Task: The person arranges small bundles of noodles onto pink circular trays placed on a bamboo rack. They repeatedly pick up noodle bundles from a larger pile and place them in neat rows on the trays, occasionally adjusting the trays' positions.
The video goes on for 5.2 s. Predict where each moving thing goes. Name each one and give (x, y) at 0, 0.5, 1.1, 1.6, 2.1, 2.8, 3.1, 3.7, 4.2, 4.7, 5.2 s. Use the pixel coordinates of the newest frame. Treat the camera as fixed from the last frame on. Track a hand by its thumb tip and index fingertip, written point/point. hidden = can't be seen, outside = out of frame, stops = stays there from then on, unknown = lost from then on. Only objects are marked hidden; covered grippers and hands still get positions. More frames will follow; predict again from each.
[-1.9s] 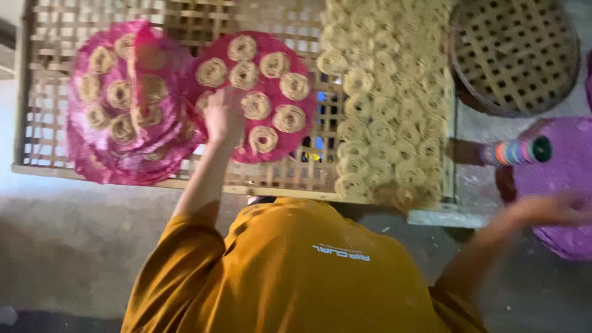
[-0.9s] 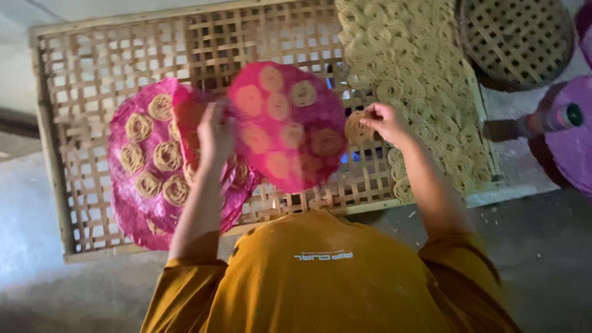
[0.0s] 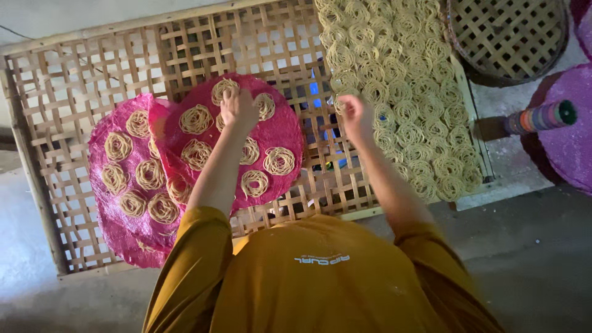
coiled noodle bundle: (263, 106) (341, 127) (362, 120) (362, 120) (362, 120) (362, 120) (362, 120) (362, 120) (362, 120) hidden hidden
coiled noodle bundle: (279, 161) (279, 161) (284, 165) (357, 142) (363, 142) stops
coiled noodle bundle: (223, 121) (223, 121) (223, 121) (223, 121) (237, 124) (313, 168) (360, 167) stops
coiled noodle bundle: (247, 151) (247, 151) (247, 151) (247, 151) (247, 151) (247, 151) (247, 151) (293, 193) (366, 186) stops
coiled noodle bundle: (197, 154) (197, 154) (197, 154) (197, 154) (197, 154) (197, 154) (197, 154) (197, 154) (197, 154) (253, 202) (361, 213)
left hand: (258, 97)/(245, 93) (284, 163)/(287, 140) (287, 165)/(285, 160) (246, 141)/(233, 118) (233, 122)/(221, 109) (300, 173)/(298, 158) (261, 181)/(253, 158) (293, 193)/(288, 181) (221, 160)/(205, 143) (262, 188)/(262, 189) (282, 197)/(278, 190)
right hand: (341, 106)/(337, 102) (335, 125)/(335, 125) (326, 153)/(329, 149) (356, 145)/(363, 135) (340, 151)/(348, 139) (315, 166)/(311, 161) (359, 166)/(365, 156) (312, 188)/(299, 190) (367, 187)/(372, 178) (315, 196)/(310, 190) (366, 208)/(367, 199)

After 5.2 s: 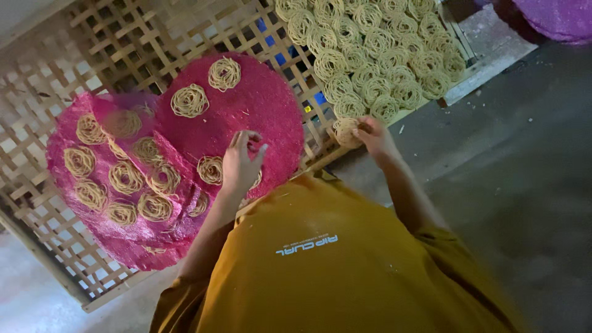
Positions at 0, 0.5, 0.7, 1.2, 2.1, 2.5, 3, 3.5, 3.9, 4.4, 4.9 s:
round pink sheet: (231, 125) (231, 125) (231, 125) (231, 125) (224, 123) (212, 117) (202, 99) (198, 83) (185, 89) (182, 82) (184, 66)
coiled noodle bundle: (348, 132) (352, 118) hidden hidden hidden hidden hidden hidden hidden hidden hidden
coiled noodle bundle: (224, 74) (224, 74) (224, 74) (232, 68) outside outside outside stops
coiled noodle bundle: (190, 101) (190, 101) (190, 101) (190, 101) (190, 101) (190, 101) (156, 77) (195, 51) outside outside outside
coiled noodle bundle: (211, 170) (211, 170) (211, 170) (211, 170) (211, 170) (211, 170) (211, 170) (211, 170) (211, 170) (211, 170) (204, 111)
left hand: (264, 147)/(258, 141) (218, 88)/(201, 71) (221, 76)/(209, 66) (231, 79)/(211, 62) (169, 109)/(143, 95) (140, 101)/(128, 94) (143, 94)/(138, 90) (128, 80)/(123, 75) (143, 137)/(134, 133) (165, 140)/(157, 141) (182, 108)/(179, 101)
right hand: (353, 130)/(351, 121) (346, 113)/(354, 96) (306, 106)/(307, 93) (249, 77)/(244, 75) outside outside (172, 75)/(168, 67) (200, 30)/(196, 34) outside outside (199, 103)/(195, 102)

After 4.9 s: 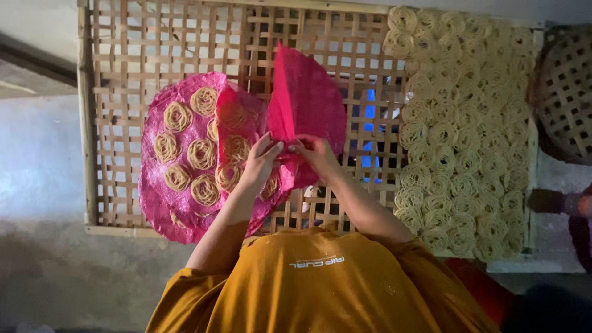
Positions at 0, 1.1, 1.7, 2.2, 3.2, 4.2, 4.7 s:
round pink sheet: (303, 116) (274, 119) (274, 119) (266, 125) outside hidden hidden
round pink sheet: (205, 148) (205, 148) (205, 148) (205, 148) (205, 148) (184, 138) (197, 141)
coiled noodle bundle: (289, 150) (393, 69) (393, 69) (393, 69) (393, 69) hidden hidden
coiled noodle bundle: (301, 205) (301, 205) (374, 117) (393, 87) (395, 102) hidden hidden
left hand: (278, 142)/(277, 131) (264, 163)/(264, 155) (248, 176)/(246, 155) (240, 176)/(245, 162) (291, 159)/(289, 134) (241, 139)/(207, 113) (258, 157)/(234, 135)
right hand: (293, 148)/(289, 142) (346, 98)/(346, 88) (382, 113)/(379, 104) (395, 89)/(405, 70) outside unknown

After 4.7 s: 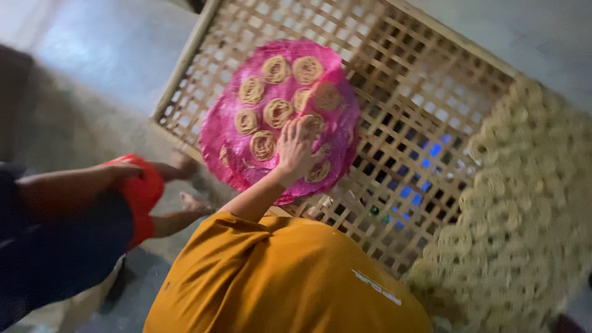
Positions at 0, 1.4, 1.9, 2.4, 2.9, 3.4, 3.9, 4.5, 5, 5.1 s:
round pink sheet: (283, 111) (331, 154) stops
coiled noodle bundle: hidden (386, 149) (408, 176) (466, 211) (470, 178) (473, 185) stops
coiled noodle bundle: hidden (355, 112) (355, 112) (355, 112) (355, 121) (428, 193) (460, 204) stops
coiled noodle bundle: hidden (367, 184) (367, 184) (367, 184) (367, 184) (367, 184) (367, 184) (389, 221) stops
coiled noodle bundle: hidden (346, 205) (346, 205) (346, 205) (346, 205) (346, 205) (346, 205) (346, 205) (346, 205) (368, 223)
left hand: (324, 154)/(314, 123) (371, 145)/(375, 130) (396, 178)/(413, 163) (342, 116)/(341, 99) (351, 119)/(350, 112) (384, 190)/(396, 172) (361, 182)/(367, 166) (376, 203)/(381, 186) (361, 181)/(368, 161) (364, 213)/(381, 197)

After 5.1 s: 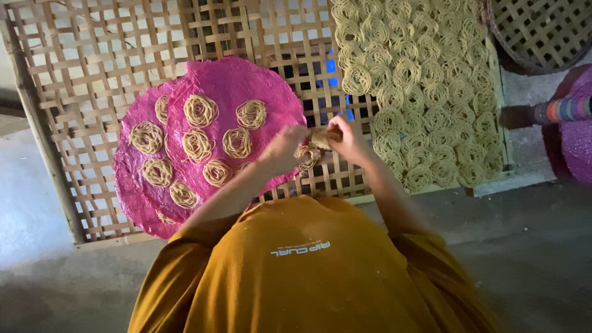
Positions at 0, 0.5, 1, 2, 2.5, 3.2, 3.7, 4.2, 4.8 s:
coiled noodle bundle: (324, 138) (356, 104) (364, 104) (364, 104) (364, 104) hidden hidden hidden hidden
coiled noodle bundle: (308, 154) (305, 145) (330, 134) (362, 127) (362, 127) hidden hidden hidden hidden
coiled noodle bundle: (251, 114) (251, 114) (251, 114) (316, 144) (361, 146) (361, 144) hidden hidden hidden
coiled noodle bundle: (237, 142) (237, 142) (237, 142) (237, 142) (241, 141) (350, 165) (358, 167) stops
coiled noodle bundle: (200, 110) (200, 110) (200, 110) (200, 110) (200, 110) (200, 110) (200, 110) (199, 108) (276, 141)
left hand: (301, 150)/(303, 127) (303, 149)/(303, 145) (321, 135)/(323, 127) (300, 122)/(307, 118) (234, 141)/(229, 126) (211, 125)/(199, 107) (192, 110)/(192, 106) (189, 112)/(179, 116) (284, 140)/(282, 138)
right hand: (329, 137)/(331, 132) (365, 101)/(371, 88) (343, 126)/(336, 122) (318, 152)/(315, 144) (364, 147)/(373, 132) (351, 161)/(352, 153) (350, 160)/(363, 150) (311, 171)/(311, 162) (321, 158)/(310, 152)

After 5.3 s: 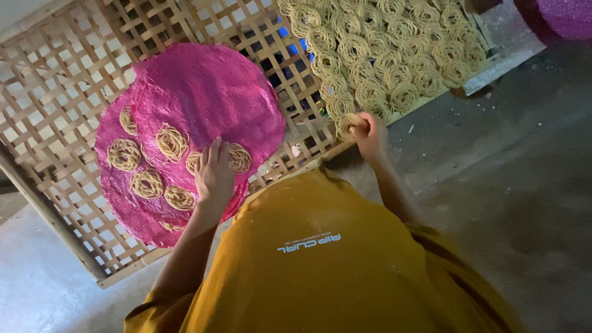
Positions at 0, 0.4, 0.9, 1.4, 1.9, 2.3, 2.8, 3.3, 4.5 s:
round pink sheet: (210, 114) (210, 114) (210, 114) (208, 121) (207, 103) (200, 109) (201, 120) (204, 85) (314, 12)
coiled noodle bundle: (237, 158) (244, 156) outside outside outside stops
coiled noodle bundle: (171, 142) (171, 142) (171, 142) (171, 142) (181, 96) (225, 9) outside outside outside
coiled noodle bundle: (195, 163) (195, 163) (195, 163) (195, 163) hidden hidden hidden (215, 82) hidden
left hand: (230, 165)/(223, 141) (254, 149)/(251, 142) (161, 120)/(125, 120) (147, 147)/(147, 151) (158, 93)/(161, 90) (121, 115)/(122, 109) (157, 148)/(161, 145) (187, 90)/(193, 84) (188, 81)/(174, 67)
right hand: (353, 126)/(357, 115) (305, 136)/(300, 134) outside outside (176, 89)/(175, 91) outside outside (209, 78)/(204, 82) outside

